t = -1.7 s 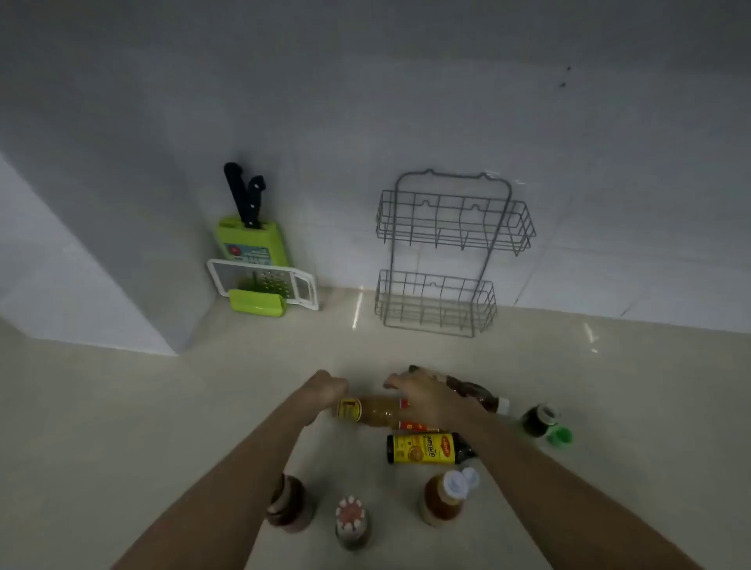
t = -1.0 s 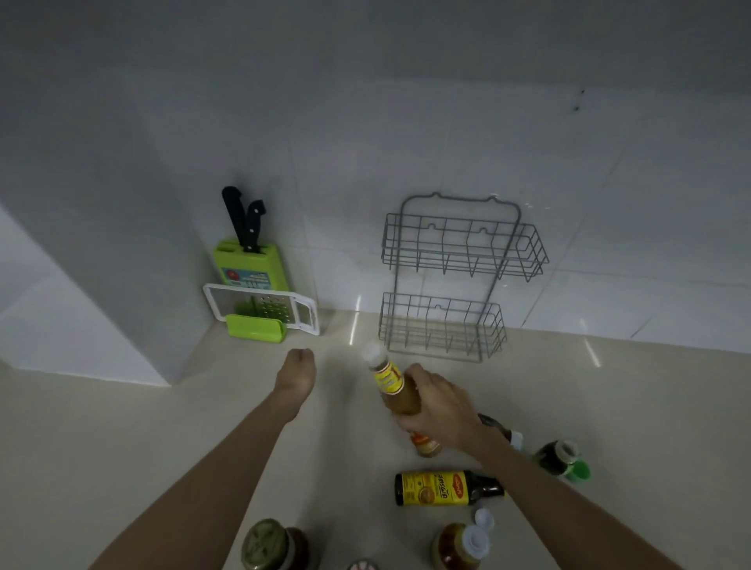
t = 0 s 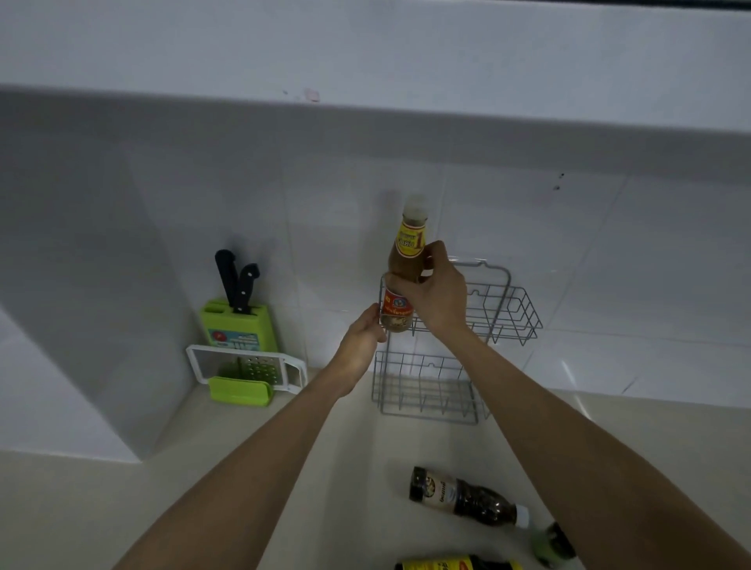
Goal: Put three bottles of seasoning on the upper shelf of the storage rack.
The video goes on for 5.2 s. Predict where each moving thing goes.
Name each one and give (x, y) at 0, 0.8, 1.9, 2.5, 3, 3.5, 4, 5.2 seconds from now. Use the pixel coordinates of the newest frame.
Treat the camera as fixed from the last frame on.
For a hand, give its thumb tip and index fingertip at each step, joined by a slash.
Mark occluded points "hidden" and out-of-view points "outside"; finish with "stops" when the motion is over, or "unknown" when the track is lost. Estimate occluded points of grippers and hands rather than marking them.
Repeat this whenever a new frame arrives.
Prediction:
dark sauce bottle with white cap and beige label: (466, 498) (466, 498) (461, 492) (488, 352) (444, 282) (436, 286) stops
Maggi bottle with yellow cap and label: (455, 565) (455, 565) (455, 565) (455, 565) (455, 565) (455, 565) (455, 565) (440, 528)
left hand: (381, 341)/(379, 306) (384, 341)/(382, 304) (407, 443)/(411, 417) (390, 338)/(374, 307) (412, 316)/(389, 270) (413, 320)/(385, 271) (398, 342)/(370, 311) (392, 454)/(396, 429)
right hand: (385, 275)/(416, 259) (382, 273)/(411, 262) (474, 517)/(482, 481) (492, 350)/(504, 306) (444, 278)/(452, 244) (430, 286)/(439, 245) (451, 351)/(458, 322) (455, 509)/(464, 492)

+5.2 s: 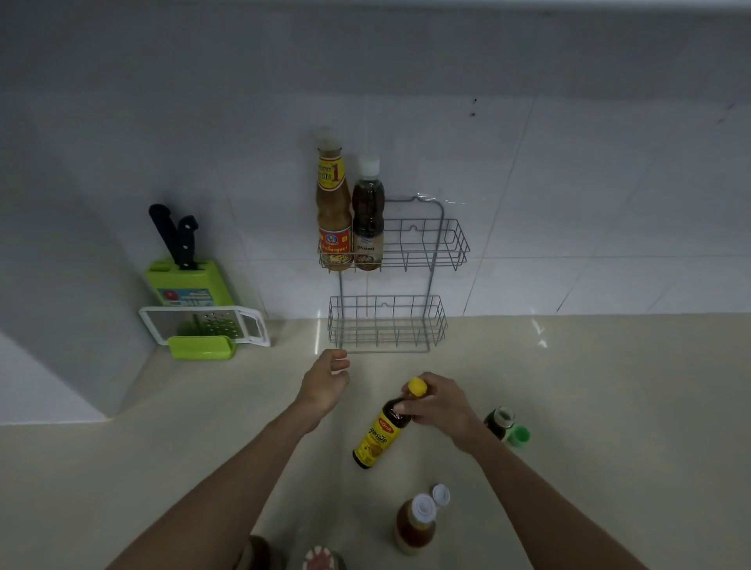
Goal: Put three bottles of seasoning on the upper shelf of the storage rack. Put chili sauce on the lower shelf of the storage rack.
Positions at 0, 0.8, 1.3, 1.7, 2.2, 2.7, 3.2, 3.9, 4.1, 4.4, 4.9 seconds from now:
Maggi bottle with yellow cap and label: (386, 428) (415, 209) (399, 221) stops
red chili sauce bottle with gold cap: (258, 555) (258, 555) (258, 555) (258, 555) (258, 555) (258, 555) (250, 516) (268, 456) (269, 452) (267, 458) (277, 440)
left hand: (341, 375)/(345, 355) (356, 253)/(328, 215) (351, 262)/(327, 224) (344, 267)/(323, 223) (301, 301)/(313, 274) outside/(232, 494) (270, 498)/(253, 502) (288, 457)/(284, 442) (291, 443)/(286, 432) (287, 461)/(284, 443) (308, 401)/(293, 406)
right hand: (398, 412)/(407, 398) (422, 188)/(429, 167) (394, 209)/(402, 189) (393, 243)/(401, 222) (400, 264)/(408, 235) (221, 533)/(220, 485) (224, 494)/(199, 472) (222, 416)/(250, 378) (231, 377)/(245, 368) (233, 404)/(261, 375) (275, 349)/(293, 345)

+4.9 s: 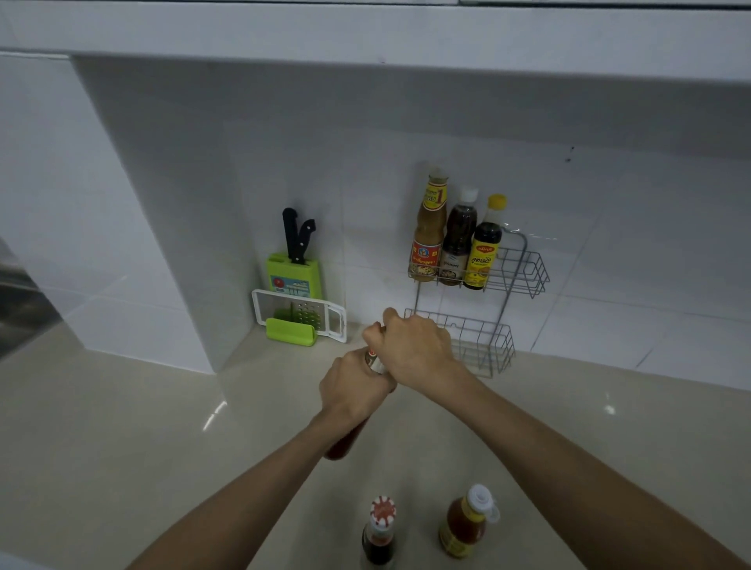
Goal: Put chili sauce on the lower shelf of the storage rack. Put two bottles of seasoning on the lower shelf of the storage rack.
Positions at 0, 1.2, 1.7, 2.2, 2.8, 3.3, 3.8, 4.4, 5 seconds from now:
red chili sauce bottle with gold cap: (356, 409) (402, 349) (410, 339) (412, 331) (421, 289) (418, 292) (417, 294) (414, 291) (424, 321)
left hand: (393, 375)/(382, 375) (412, 397)/(407, 365) (424, 385)/(407, 354) (416, 385)/(400, 361) (412, 350)/(400, 314) (408, 355)/(395, 327) (408, 357)/(408, 327) (404, 358)/(397, 331) (347, 513)/(396, 472)
right hand: (378, 323)/(389, 325) (392, 276)/(417, 295) (405, 317)/(419, 317) (412, 321)/(421, 309) (418, 313)/(435, 299) (417, 318)/(425, 306) (414, 317)/(425, 302) (419, 325)/(428, 307) (391, 431)/(393, 426)

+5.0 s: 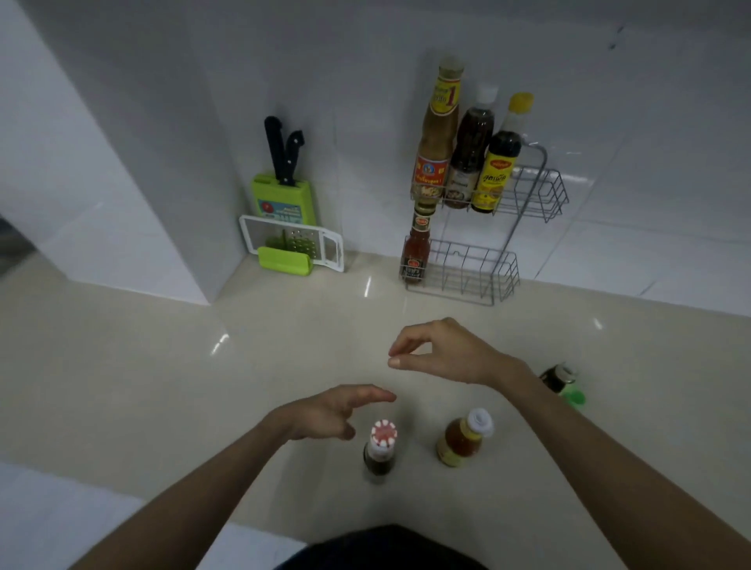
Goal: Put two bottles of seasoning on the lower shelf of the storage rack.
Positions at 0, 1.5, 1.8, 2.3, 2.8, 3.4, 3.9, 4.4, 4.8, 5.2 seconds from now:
oyster sauce bottle with red and white cap: (379, 455) (394, 363) (397, 354) (399, 357) (390, 359) (389, 319) (422, 275) (454, 278) (452, 246) (441, 255)
left hand: (346, 439)/(394, 402) (420, 370)/(426, 367) (420, 362)/(423, 360) (424, 364)/(425, 363) (412, 370)/(413, 368) (420, 314)/(409, 309) (431, 336)/(425, 305) (428, 326)/(415, 288) (428, 264)/(413, 235) (425, 267)/(417, 237)
right hand: (390, 365)/(392, 359) (407, 277)/(423, 274) (418, 284)/(418, 267) (422, 280)/(456, 282) (415, 285)/(446, 288) (401, 253)/(418, 266) (421, 201)/(427, 208) (449, 278)/(460, 254) (444, 254)/(454, 240) (436, 251)/(447, 239)

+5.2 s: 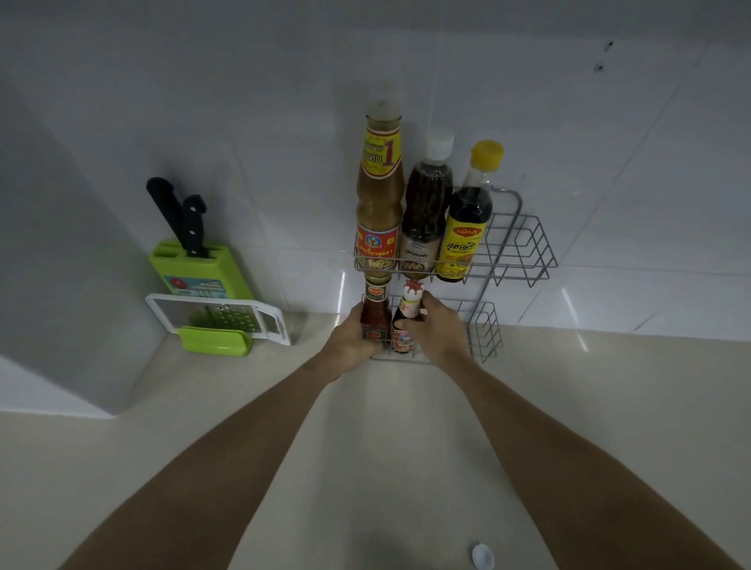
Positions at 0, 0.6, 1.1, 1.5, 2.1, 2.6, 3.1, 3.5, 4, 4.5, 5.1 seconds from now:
orange sauce bottle with yellow label: outside outside outside outside outside outside (433, 550) (420, 515) (418, 534) (435, 467) (463, 382)
small white bottle cap: (482, 556) (482, 556) (482, 556) (482, 556) (496, 529) (481, 497) (493, 455) (484, 420) (473, 380) (463, 344) (460, 300)
left hand: (386, 348)/(374, 304) (381, 353)/(372, 303) (381, 362)/(358, 317) (406, 556)/(436, 493) outside outside outside/(493, 560) (480, 540)/(491, 523) (476, 562)/(485, 544) (483, 510)/(458, 436) (457, 454)/(450, 402)
right hand: (399, 322)/(412, 303) (392, 323)/(411, 305) (433, 348)/(443, 317) (487, 526)/(461, 494) (496, 542)/(490, 526) (503, 524)/(496, 523) (498, 473)/(509, 473) (455, 415)/(502, 425) (459, 423)/(509, 446) (448, 385)/(492, 414) (455, 382)/(468, 367)

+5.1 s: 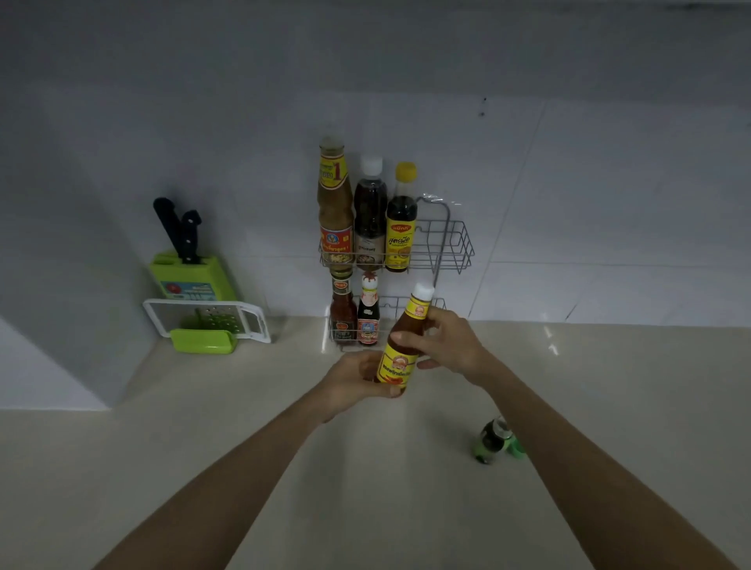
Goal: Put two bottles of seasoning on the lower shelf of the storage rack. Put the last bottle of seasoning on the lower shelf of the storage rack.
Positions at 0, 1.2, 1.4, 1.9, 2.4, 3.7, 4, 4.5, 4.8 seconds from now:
orange sauce bottle with yellow label: (405, 343) (391, 315) stops
small dark bottle with green label: (492, 440) (492, 440) (492, 440) (492, 440) (497, 435) (400, 398) (391, 403) (394, 391) (400, 393)
green bottle cap: (516, 449) (516, 449) (516, 449) (516, 449) (523, 444) (412, 344) (409, 342) (423, 353) (429, 358)
left hand: (400, 396)/(397, 363) (373, 347)/(366, 313) (370, 349)/(362, 312) (432, 407)/(436, 368) (501, 456)/(500, 431) (420, 393)/(426, 369) (408, 389)/(427, 378) (424, 384)/(428, 370) (432, 388)/(433, 377)
right hand: (393, 335)/(403, 325) (387, 322)/(395, 306) (394, 323)/(403, 299) (530, 424)/(502, 396) (521, 453)/(515, 431) (423, 353)/(397, 341) (423, 354)/(393, 340) (402, 329)/(425, 337) (404, 338)/(423, 343)

